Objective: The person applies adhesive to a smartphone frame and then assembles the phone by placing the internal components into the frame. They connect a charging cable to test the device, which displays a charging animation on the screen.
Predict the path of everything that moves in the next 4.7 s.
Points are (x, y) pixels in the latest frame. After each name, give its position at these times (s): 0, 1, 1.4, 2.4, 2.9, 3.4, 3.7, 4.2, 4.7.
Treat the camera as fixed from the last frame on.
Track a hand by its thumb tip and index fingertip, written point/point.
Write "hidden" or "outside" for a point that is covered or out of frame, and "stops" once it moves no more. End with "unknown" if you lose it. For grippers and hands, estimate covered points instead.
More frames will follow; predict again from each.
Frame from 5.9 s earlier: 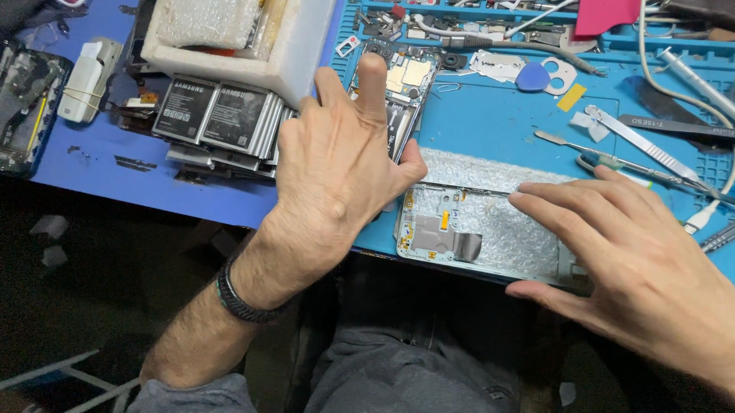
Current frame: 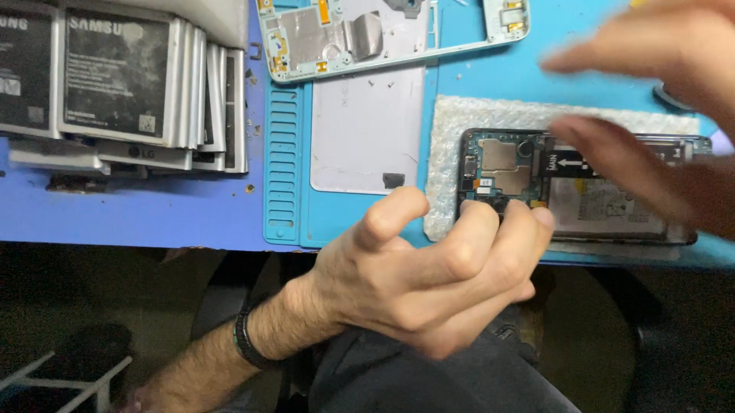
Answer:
left hand: (532, 267)/(517, 233) (525, 292)/(484, 286) (513, 229)/(499, 238) (461, 254)/(509, 193) (462, 197)/(507, 150) (489, 204)/(521, 155) (520, 231)/(543, 171) (544, 259)/(587, 168) (550, 268)/(571, 190)

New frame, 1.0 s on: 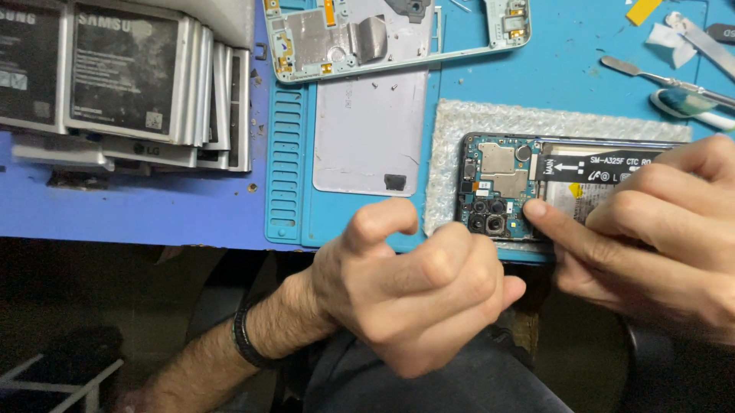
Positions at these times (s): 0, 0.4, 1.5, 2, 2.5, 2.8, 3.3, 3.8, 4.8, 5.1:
left hand: (522, 283)/(482, 279) (511, 223)/(497, 232) (461, 246)/(507, 186) (461, 193)/(505, 146) (487, 200)/(519, 151) (517, 227)/(540, 166) (540, 253)/(582, 163) (546, 260)/(566, 184) (520, 263)/(546, 199) (517, 262)/(550, 209)
right hand: (552, 226)/(533, 202) (706, 209)/(653, 155) (699, 227)/(664, 189) unknown

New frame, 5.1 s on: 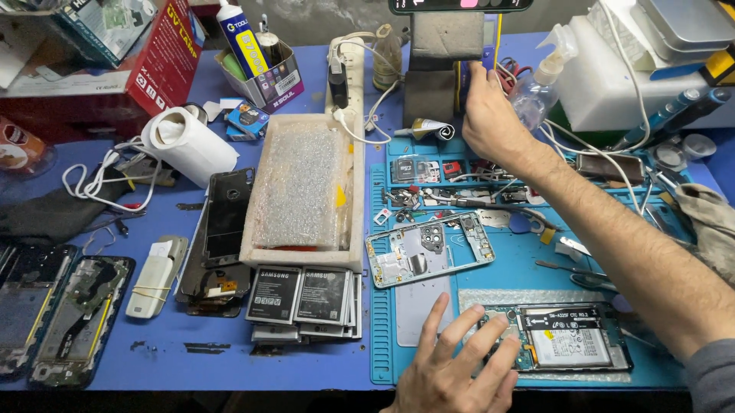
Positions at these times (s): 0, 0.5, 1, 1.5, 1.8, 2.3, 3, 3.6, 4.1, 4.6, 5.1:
white power cord with plug: (354, 131) (354, 131) (354, 131) (354, 131) (354, 131) (354, 131) (354, 131) (354, 131) (346, 124) (358, 69) (353, 96)
left hand: (513, 370)/(518, 341) (516, 362)/(515, 341) (518, 364)/(517, 341) (518, 366)/(516, 343) (522, 366)/(517, 343) (521, 361)/(517, 344) (521, 349)/(512, 346) (519, 361)/(516, 353) (519, 365)/(513, 352) (518, 365)/(513, 356) (517, 355)/(513, 355)
right hand: (484, 111)/(468, 66) (467, 98)/(463, 75) (473, 90)/(465, 88) (466, 96)/(465, 84) (465, 95)/(465, 83) (461, 103)/(468, 92) (346, 67)/(331, 58) (361, 76)/(362, 75) (349, 134)/(345, 111) (356, 48)/(350, 55) (344, 44)/(329, 39)

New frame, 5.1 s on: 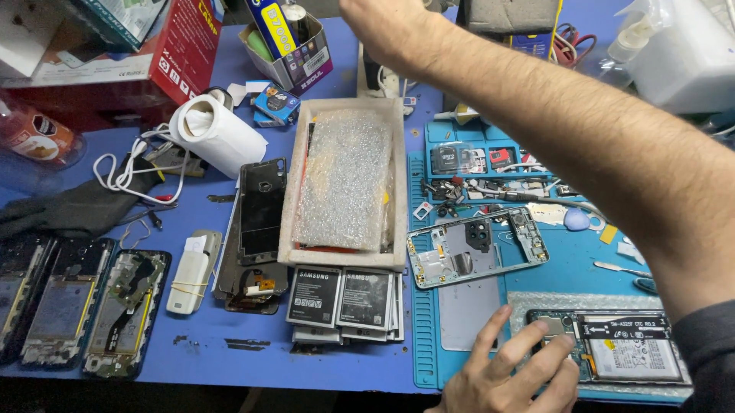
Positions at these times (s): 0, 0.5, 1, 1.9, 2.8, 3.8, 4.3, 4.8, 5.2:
opened black smartphone: (609, 346) (609, 346) (609, 346) (609, 346) (609, 346) (609, 346) (609, 346) (599, 343) (593, 337)
white charging cable: (709, 157) (709, 157) (709, 157) (709, 157) outside outside outside outside outside
white power cord with plug: (385, 75) (394, 84) (404, 96) stops
white cotton swab: (717, 355) (717, 355) (717, 355) (726, 361) outside stops
left hand: (577, 372)/(571, 371) (584, 388)/(579, 368) (592, 382)/(585, 348) (672, 388)/(672, 303) (649, 387)/(683, 308) (653, 394)/(669, 301) (669, 393)/(669, 303) (649, 396)/(667, 323) (648, 390)/(677, 319)
right hand: (375, 14)/(359, 9) (376, 52)/(372, 48) outside (731, 373)/outside outside outside outside outside/(723, 316) outside

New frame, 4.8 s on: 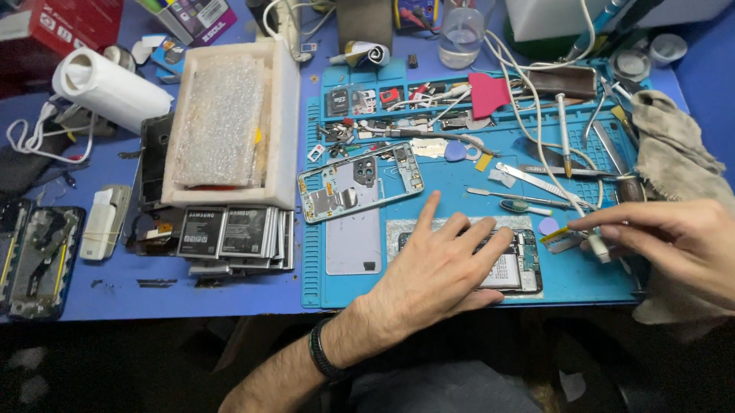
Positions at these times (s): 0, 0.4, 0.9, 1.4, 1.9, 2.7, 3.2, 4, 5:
opened black smartphone: (471, 262) (468, 257) (476, 230) (471, 222) (472, 222) (481, 225) (470, 212) (459, 183) (481, 167)
white charging cable: (542, 161) (541, 147) (574, 150) (580, 130) (575, 118) (573, 111) (590, 91) (547, 67) (550, 69)
left hand: (499, 300)/(507, 232) (503, 296)/(515, 228) (507, 260)/(484, 192) (502, 250)/(478, 173) (504, 239)/(487, 173) (512, 241)/(498, 185) (527, 218)/(486, 133) (483, 122)/(479, 147) (341, 76)/(356, 71)
right hand: (606, 232)/(576, 228) (590, 222)/(564, 208) (602, 197)/(566, 177) (570, 193)/(560, 181) (562, 194)/(547, 185) (569, 199)/(539, 190) (535, 225)/(521, 189) (502, 198)/(505, 124) (514, 189)/(528, 114)

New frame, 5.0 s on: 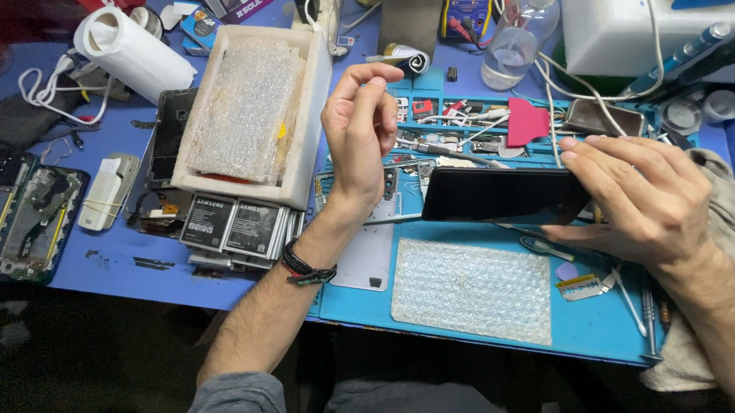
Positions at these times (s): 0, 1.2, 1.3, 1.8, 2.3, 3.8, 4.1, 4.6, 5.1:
white charging cable: (603, 109) (605, 118) (606, 122) (604, 126) (600, 122) (603, 119) stops
left hand: (380, 81)/(397, 78) (383, 86)/(401, 83) (384, 86)/(402, 84) (380, 87)/(399, 86) (385, 92)/(403, 88) (392, 92)/(408, 90) stops
right hand: (541, 227)/(571, 153) (529, 232)/(554, 162) (525, 229)/(553, 162) (524, 232)/(549, 166) (525, 228)/(552, 166) (527, 228)/(552, 161) (527, 230)/(553, 161) (530, 231)/(555, 162) (527, 225)/(555, 162)

